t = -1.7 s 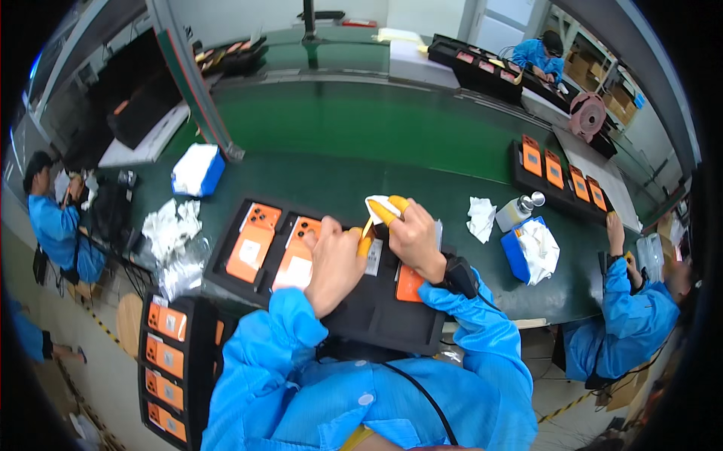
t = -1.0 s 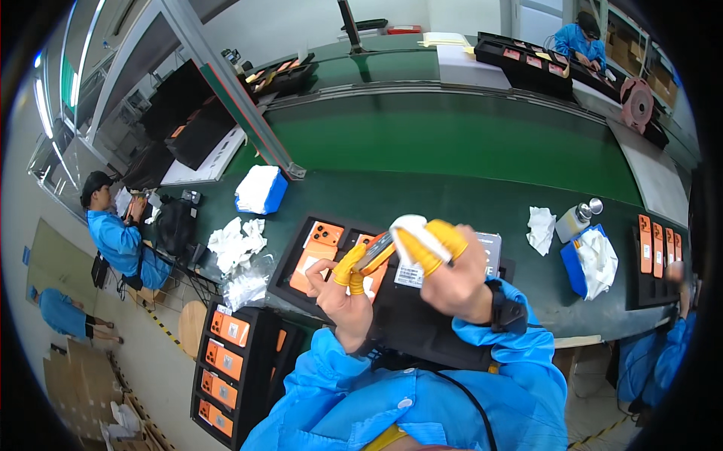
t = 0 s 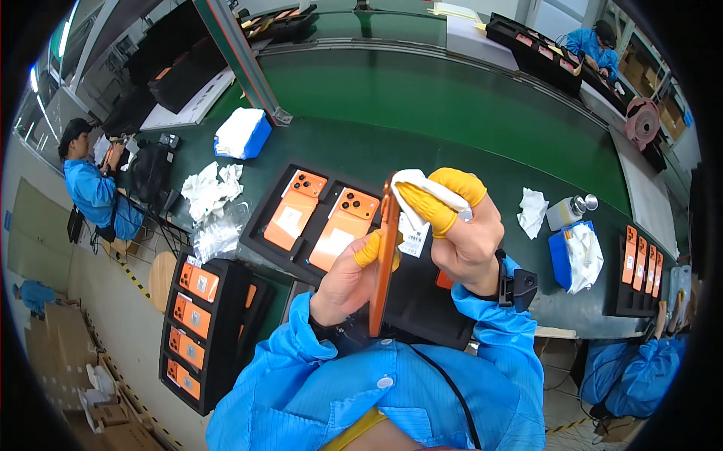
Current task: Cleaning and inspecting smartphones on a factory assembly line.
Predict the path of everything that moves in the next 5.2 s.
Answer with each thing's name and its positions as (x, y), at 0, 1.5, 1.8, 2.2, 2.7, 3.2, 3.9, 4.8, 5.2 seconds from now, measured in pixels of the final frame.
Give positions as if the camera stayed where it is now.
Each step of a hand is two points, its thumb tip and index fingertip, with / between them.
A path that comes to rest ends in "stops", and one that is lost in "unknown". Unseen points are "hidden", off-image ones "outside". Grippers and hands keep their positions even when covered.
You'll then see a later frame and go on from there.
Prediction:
orange smartphone: (384, 259) (359, 207) (366, 198) (377, 218) (371, 210) (372, 216) (375, 232) (412, 225) (412, 225)
orange smartphone: (343, 229) (343, 229) (343, 229) (343, 229) (343, 229) (343, 229) (343, 229) (343, 229) (360, 244)
white cleaning cloth: (420, 192) (363, 257) (370, 246) (405, 196) (381, 212) (400, 185) (456, 145) (560, 157) (582, 200)
left hand: (368, 236)/(398, 237) (347, 221)/(375, 211) (348, 218)/(371, 211) (358, 222)/(378, 217) (352, 223)/(368, 215) (356, 219)/(373, 214) (361, 216)/(364, 211) (316, 262)/(304, 242) (348, 281)/(316, 257)
right hand: (423, 220)/(412, 190) (390, 271)/(360, 254) (396, 276)/(371, 252) (410, 219)/(400, 192) (399, 237)/(378, 211) (420, 210)/(396, 181) (466, 177)/(451, 145) (562, 189)/(563, 157) (584, 219)/(583, 203)

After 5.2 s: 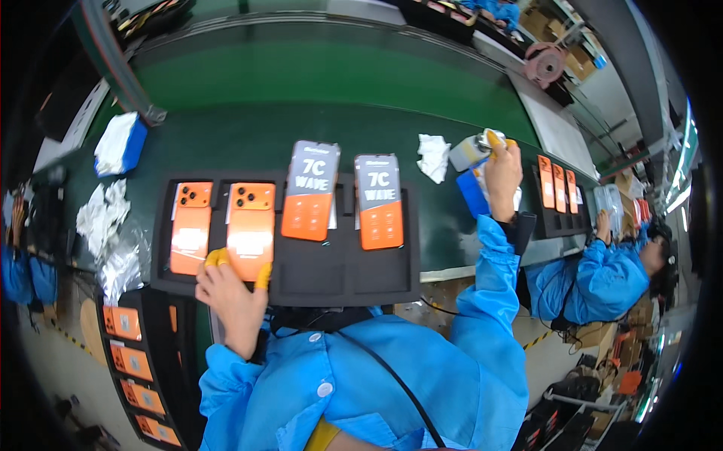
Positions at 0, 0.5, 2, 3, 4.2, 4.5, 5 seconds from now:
orange smartphone: (251, 231) (173, 255) (194, 209) (240, 191) (170, 311) (259, 305) (192, 275)
white cleaning cloth: (493, 139) (492, 139) (258, 174) (276, 137) (312, 170) (311, 176) (279, 274)
left hand: (260, 269)/(221, 252) (247, 261)/(233, 245) (252, 247)/(242, 246) (261, 197)/(255, 191) (242, 238)/(232, 222) (258, 241)/(288, 240) (238, 229)/(270, 217)
right hand: (497, 156)/(494, 141) (495, 152)/(492, 132) (278, 199)/(269, 189) (293, 160)/(271, 134) (325, 192)/(306, 164) (323, 200)/(301, 170) (318, 281)/(284, 273)

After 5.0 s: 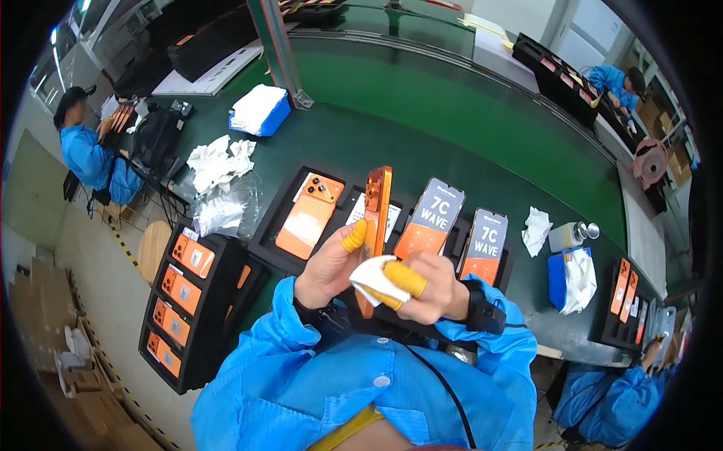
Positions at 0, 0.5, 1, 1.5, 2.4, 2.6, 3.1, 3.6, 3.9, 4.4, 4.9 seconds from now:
orange smartphone: (374, 237) (372, 230) (377, 241) (403, 243) (402, 235) (386, 231) (388, 236) (395, 210) (392, 221) (395, 222) (389, 219)
white cleaning cloth: (376, 278) (371, 280) (390, 237) (425, 200) (422, 205) (396, 272) (415, 204) (407, 218) (420, 204) (433, 204) (403, 226)
left hand: (355, 229)/(385, 230) (355, 222)/(382, 226) (368, 223)/(388, 225) (377, 230)/(402, 224) (370, 215)/(399, 217) (364, 214)/(393, 220) (374, 221)/(397, 226) (375, 216)/(393, 209) (372, 223)/(390, 217) (375, 225)/(392, 219) (360, 217)/(380, 214)
right hand: (405, 297)/(384, 278) (396, 294)/(377, 279) (402, 259)/(387, 237) (422, 219)/(418, 193) (427, 235)/(418, 206) (409, 279)/(393, 261) (426, 228)/(417, 197) (415, 245)/(405, 218) (424, 234)/(415, 204) (434, 229)/(429, 197) (413, 255)/(402, 228)

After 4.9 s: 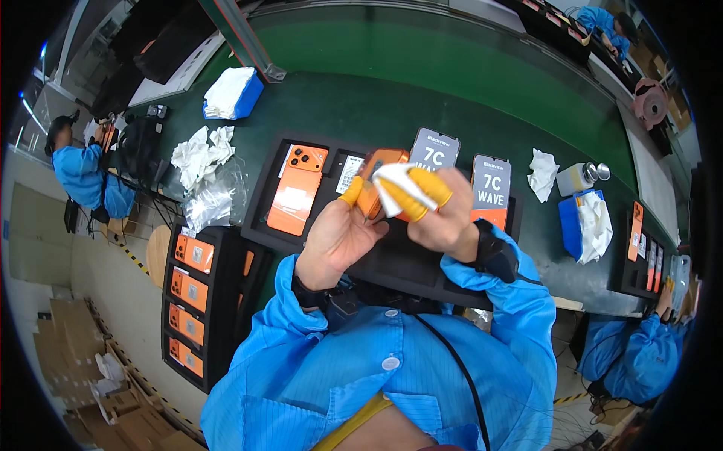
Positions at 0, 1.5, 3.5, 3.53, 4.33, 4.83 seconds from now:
orange smartphone: (297, 189) (297, 189) (297, 189) (297, 189) (303, 192) (332, 174)
white cleaning cloth: (395, 187) (370, 235) (576, 172) (586, 178) (596, 168) (324, 212)
left hand: (350, 183)/(371, 178) (303, 211)/(279, 200) (287, 237)/(273, 221) (289, 236)/(273, 221) (291, 231)/(274, 207) (316, 221)/(309, 213)
right hand: (411, 217)/(394, 190) (390, 243)/(381, 239) (565, 201)/(565, 183) (577, 202)/(579, 182) (594, 185)/(593, 162) (349, 230)/(330, 215)

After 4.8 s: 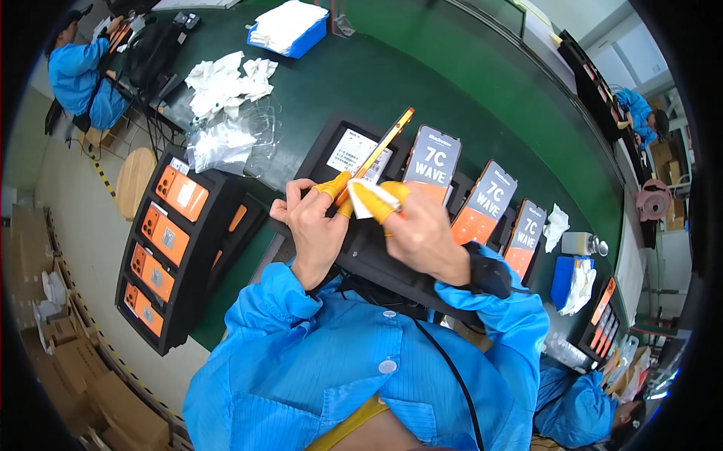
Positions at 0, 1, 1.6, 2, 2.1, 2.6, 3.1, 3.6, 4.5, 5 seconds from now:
orange smartphone: (375, 157) (365, 160) (375, 154) (364, 156) (369, 148) (356, 150) (345, 147) (342, 168) (351, 169) (358, 163)
white cleaning cloth: (366, 197) (391, 130) (348, 198) (379, 137) (340, 190) (391, 108) (409, 127) (413, 160) (356, 248) (379, 188)
left hand: (344, 201)/(340, 191) (345, 199)/(336, 185) (352, 197)/(342, 185) (346, 193)/(335, 182) (338, 196)/(331, 187) (370, 160)/(350, 140) (335, 162)/(335, 138) (327, 175)/(325, 155) (337, 170)/(367, 171) (346, 153)/(373, 156)
right hand: (385, 224)/(374, 204) (398, 167)/(391, 148) (370, 216)/(358, 200) (386, 169)/(383, 160) (363, 204)/(358, 193) (399, 132)/(393, 114) (415, 166)/(416, 133) (427, 199)/(423, 162) (387, 262)/(365, 250) (392, 211)/(377, 186)

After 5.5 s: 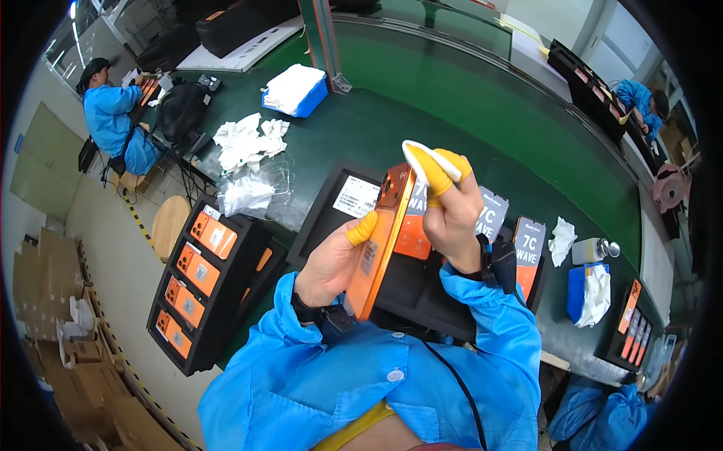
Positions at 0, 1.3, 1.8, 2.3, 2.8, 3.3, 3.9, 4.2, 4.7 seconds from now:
orange smartphone: (381, 240) (388, 199) (388, 190) (368, 189) (340, 169) (347, 183) (368, 191) stops
white cleaning cloth: (425, 159) (413, 176) (394, 196) (364, 217) (419, 174) (420, 162) (407, 189) (413, 241) (450, 272)
left hand: (365, 216)/(387, 219) (365, 205)/(385, 199) (366, 202)/(383, 193) (350, 195)/(370, 188) (348, 180)/(346, 183) (344, 216)/(324, 184) (370, 211)/(371, 188) (396, 241)/(406, 229) (435, 285)/(441, 266)
right hand: (421, 190)/(412, 159) (420, 208)/(411, 169) (406, 226)/(393, 196) (384, 248)/(371, 225) (431, 202)/(420, 166) (430, 177)/(417, 150) (419, 193)/(403, 174) (432, 241)/(419, 221) (461, 260)/(453, 237)

